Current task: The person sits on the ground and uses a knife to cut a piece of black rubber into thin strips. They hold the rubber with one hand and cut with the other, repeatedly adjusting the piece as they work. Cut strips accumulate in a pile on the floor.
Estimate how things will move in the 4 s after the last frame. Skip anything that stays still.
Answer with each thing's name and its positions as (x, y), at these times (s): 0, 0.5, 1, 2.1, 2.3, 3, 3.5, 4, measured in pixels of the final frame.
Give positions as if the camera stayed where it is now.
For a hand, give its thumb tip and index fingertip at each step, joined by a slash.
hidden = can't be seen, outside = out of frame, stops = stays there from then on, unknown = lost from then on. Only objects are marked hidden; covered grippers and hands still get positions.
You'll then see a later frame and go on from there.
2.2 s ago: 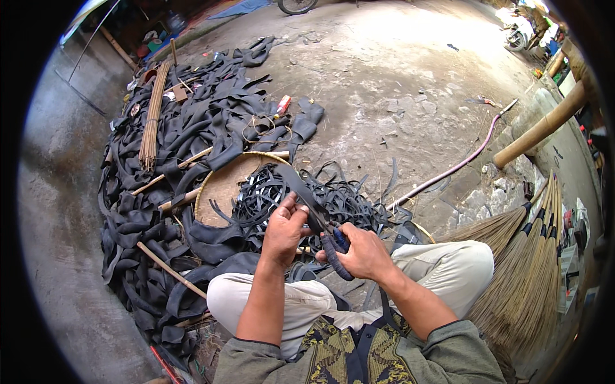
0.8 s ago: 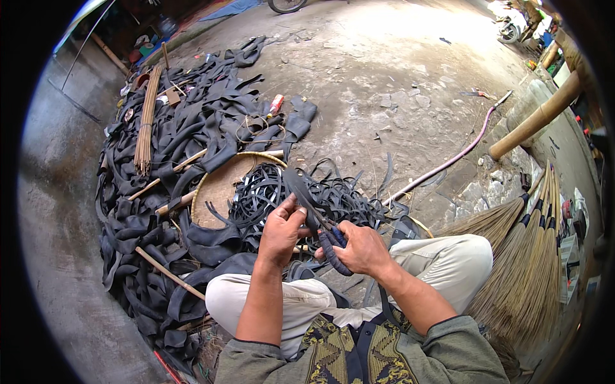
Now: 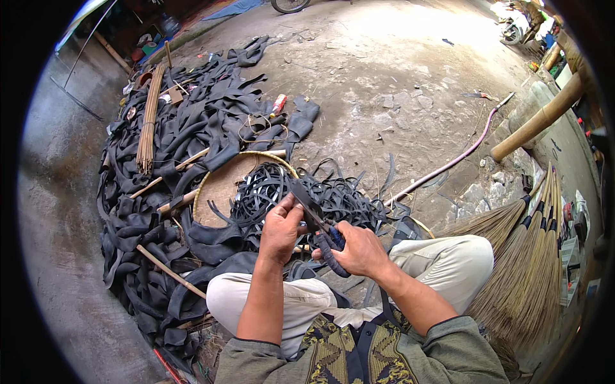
large scissors with wrapped handles: (325, 232) (327, 228) (329, 230) (453, 210) (444, 207) (370, 260) (389, 250) (401, 244)
narrow black rubber piece: (303, 200) (313, 208) (315, 215) hidden hidden hidden hidden hidden
tangle of thin rubber strips: (312, 196) (312, 196) (312, 196) (313, 210) (310, 213) (291, 205) stops
short bamboo stick: (173, 273) (173, 273) (173, 273) (173, 273) (173, 273) (173, 273) (186, 283) (186, 281)
left hand: (302, 204)/(309, 194) (316, 216)/(323, 203) (319, 218)/(324, 212) (329, 227)/(339, 240) (317, 213)/(323, 213) (214, 164)/(220, 165) (244, 314)/(247, 321) (236, 306)/(231, 312)
right hand: (316, 253)/(341, 240) (318, 247)/(339, 239) (323, 244)/(334, 244) (432, 222)/(449, 217) (428, 225)/(444, 218) (379, 275)/(390, 258) (395, 262)/(404, 248) (403, 252)/(416, 242)

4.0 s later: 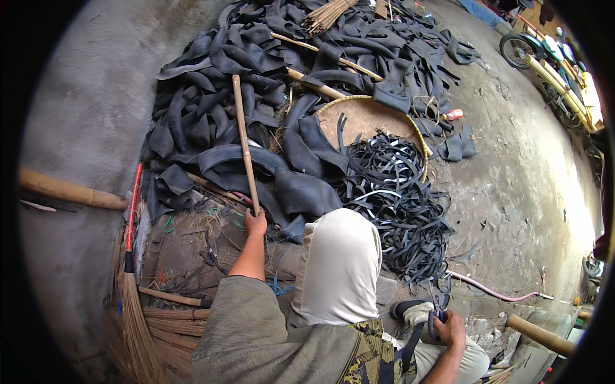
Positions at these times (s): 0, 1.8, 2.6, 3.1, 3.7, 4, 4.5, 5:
large scissors with wrapped handles: (437, 312) (441, 301) hidden hidden hidden (506, 320) (502, 318) (500, 316)
short bamboo stick: (245, 147) (206, 243) (190, 259) stops
wide black rubber sheet: (307, 194) (307, 194) (307, 194) (307, 194) (307, 194) (307, 194) (274, 152) (232, 121)
left hand: (262, 211)/(250, 209) (256, 243)/(265, 251) (203, 212)/(204, 214) (181, 187)/(183, 192) (259, 198)/(262, 197) (266, 190)/(270, 197) (263, 156)/(262, 146) (207, 114)/(217, 108)
right hand: (433, 319)/(444, 321) (440, 308)/(447, 303) (498, 300)/(494, 304) (528, 318)/(519, 327) (518, 306)/(512, 313) (511, 313)/(505, 316) (502, 315)/(499, 321) (497, 315)/(501, 317)

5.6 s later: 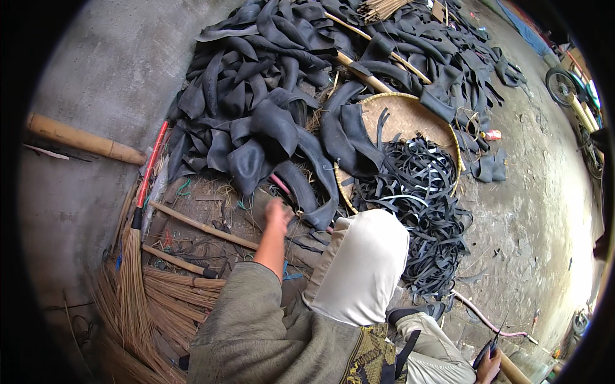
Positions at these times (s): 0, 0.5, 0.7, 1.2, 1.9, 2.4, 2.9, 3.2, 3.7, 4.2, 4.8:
large scissors with wrapped handles: (491, 347) (490, 346) (490, 345) (489, 344) (496, 342) (497, 339) (489, 309) (478, 301) (473, 292) (446, 276) (466, 282)
curved black inner tube: (317, 163) (322, 170) (296, 134) (362, 86) (402, 129) (435, 148) (487, 165) (530, 213) (523, 253) (514, 255) (529, 310)
curled bamboo strip: hidden hidden (271, 185) (287, 64) (368, 149) (389, 171) hidden hidden hidden hidden hidden
left hand: (278, 200)/(278, 199) (311, 181)/(308, 180) (261, 110)/(272, 112) (225, 56)/(260, 39) (337, 109)/(358, 111) (380, 131)/(391, 138) (425, 115)/(425, 122) (495, 118)/(501, 127) (475, 192)/(479, 195) (465, 192)/(462, 192) (480, 241)/(476, 245)
right hand: (488, 347)/(490, 347) (487, 348)/(490, 348) (487, 347)/(490, 347) (487, 346)/(488, 349) (490, 349)/(494, 349) (490, 347)/(495, 347) (483, 316)/(477, 304) (475, 303)/(465, 295) (466, 298)/(450, 296) (448, 285)/(423, 278) (470, 298)/(439, 278)

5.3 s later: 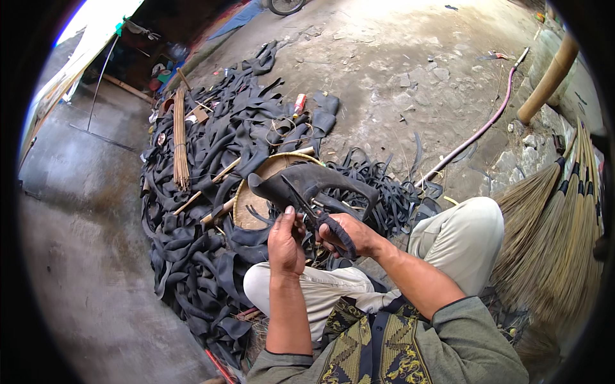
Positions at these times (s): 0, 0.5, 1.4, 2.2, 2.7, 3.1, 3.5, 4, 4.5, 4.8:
large scissors with wrapped handles: (318, 218) (325, 222) (342, 220) (420, 158) (392, 174) (386, 209) (388, 222) (388, 226) (381, 223) (389, 243)
curved black inner tube: (312, 178) (318, 173) (341, 175) (324, 218) (316, 210) (329, 210) (339, 213) (339, 212) (343, 209) (345, 211)
left hand: (289, 209)/(296, 214) (275, 199)/(275, 200) (295, 183)/(307, 189) (301, 147)/(316, 154) (233, 168)/(242, 167) (265, 187)/(272, 192) (327, 208)/(329, 215) (333, 208)/(335, 212) (357, 215)/(361, 217) (360, 216)/(363, 220)
right hand: (317, 226)/(322, 241) (322, 234)/(328, 240) (340, 239)/(339, 233) (418, 161)/(400, 170) (382, 175)/(382, 189) (375, 216)/(391, 226) (379, 226)/(399, 234) (380, 231)/(399, 237) (371, 221)/(374, 237) (379, 240)/(382, 258)

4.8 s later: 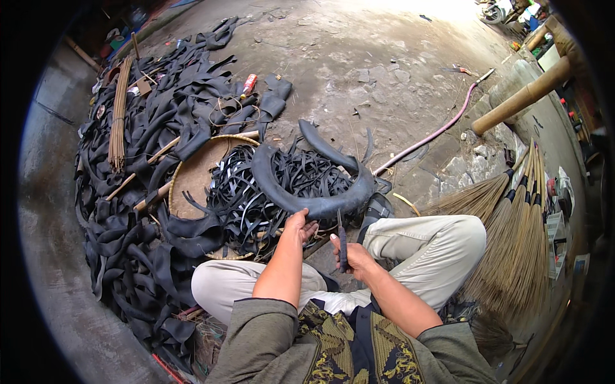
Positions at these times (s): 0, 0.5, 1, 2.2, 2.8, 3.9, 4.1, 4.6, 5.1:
large scissors with wrapped handles: (342, 238) (331, 240) (333, 230) (335, 219) (337, 216) (348, 138) (367, 122) (343, 166) (324, 220)
curved black inner tube: (290, 202) (288, 198) (287, 196) (287, 193) (284, 192) (291, 146) (320, 146) (317, 210) (230, 165)
left hand: (306, 208)/(308, 212) (311, 206)/(311, 208) (318, 206)/(315, 207) (325, 210)/(322, 214) (320, 217)/(315, 221) (146, 162)/(183, 116) (330, 202)/(331, 185) (299, 197)/(312, 197) (208, 150)/(227, 148)
right hand: (333, 235)/(334, 253) (329, 231)/(325, 255) (334, 222)/(324, 245) (332, 216)/(330, 235) (331, 211)/(332, 229) (323, 169)/(335, 151) (337, 152)/(350, 144) (326, 183)/(334, 184) (325, 247)/(322, 238)

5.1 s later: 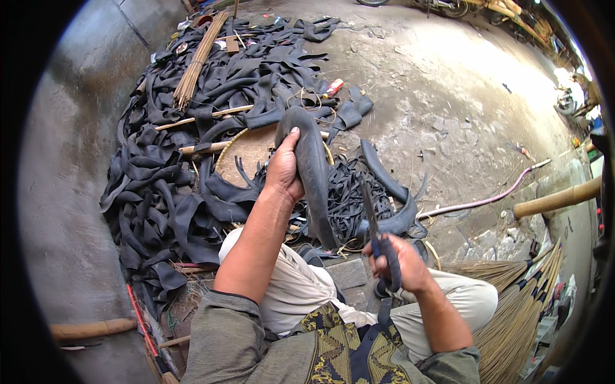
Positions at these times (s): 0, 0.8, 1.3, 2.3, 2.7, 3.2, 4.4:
large scissors with wrapped handles: (377, 238) (340, 290) (337, 280) (334, 269) (335, 261) (341, 252) (346, 240)
left hand: (295, 131)/(313, 137) (275, 135)/(293, 137) (289, 139)/(301, 138) (284, 137)/(291, 131) (282, 136)/(286, 128) (289, 137)/(293, 126) (292, 145)/(310, 130)
right hand: (369, 261)/(367, 253) (349, 319)/(334, 299) (335, 312)/(327, 288) (331, 301)/(325, 280) (331, 292)/(323, 278) (336, 280)/(330, 272) (328, 262)/(334, 266)

